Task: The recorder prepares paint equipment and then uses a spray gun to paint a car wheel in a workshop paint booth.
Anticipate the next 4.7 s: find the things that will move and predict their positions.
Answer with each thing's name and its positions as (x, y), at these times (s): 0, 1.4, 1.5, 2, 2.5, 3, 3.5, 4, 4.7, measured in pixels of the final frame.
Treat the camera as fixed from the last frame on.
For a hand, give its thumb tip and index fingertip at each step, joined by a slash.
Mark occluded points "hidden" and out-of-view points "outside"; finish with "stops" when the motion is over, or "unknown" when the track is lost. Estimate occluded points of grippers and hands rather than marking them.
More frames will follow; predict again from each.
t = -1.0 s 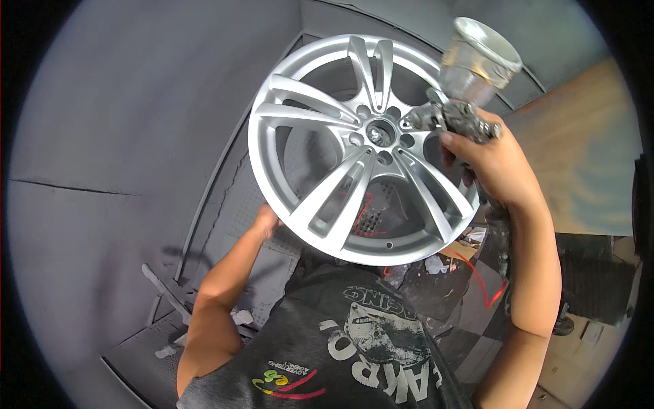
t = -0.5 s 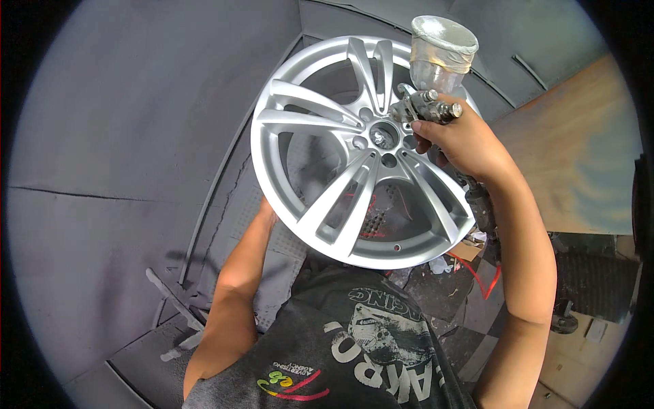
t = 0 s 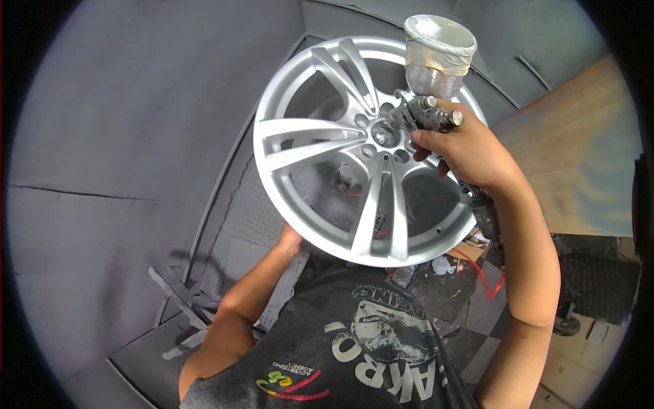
silver alloy car wheel: (378, 144) (370, 142) (368, 142) (369, 144) (370, 145) (368, 145) (372, 146) (373, 145) (364, 133)
metal spray gun with paint cup: (431, 99) (429, 89) (426, 90) (436, 92) (443, 100) (487, 172) (513, 202) (520, 200) (402, 299)
left hand: (305, 213)/(313, 210) (329, 218)/(334, 217) (333, 215)/(338, 214) (305, 209)/(311, 208) (331, 223)/(336, 222) (293, 199)/(299, 200) (325, 220)/(330, 220) (318, 223)/(323, 223) (293, 197)/(297, 202)
right hand: (414, 133)/(412, 129) (419, 125)/(416, 117) (415, 127)/(412, 119) (420, 126)/(416, 117) (430, 138)/(425, 127) (476, 213)/(470, 176) (500, 243)/(509, 208) (498, 234)/(507, 199) (357, 319)/(400, 288)

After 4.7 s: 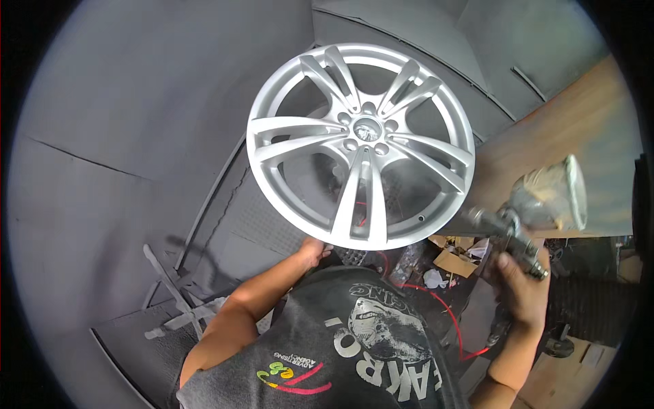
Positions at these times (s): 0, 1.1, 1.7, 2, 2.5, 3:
metal spray gun with paint cup: (514, 225) (476, 283) (481, 160) (436, 136) (362, 135) (294, 122)
left hand: (327, 230)/(333, 233) (453, 335)/(459, 299) (300, 230)/(303, 233) (293, 187)/(299, 189) (297, 182)/(304, 183) (282, 156)/(288, 159)
right hand: (501, 258)/(502, 223) (463, 328)/(463, 283) (462, 195)/(464, 164) (416, 168)/(417, 140) (325, 160)/(347, 133) (257, 131)/(293, 119)

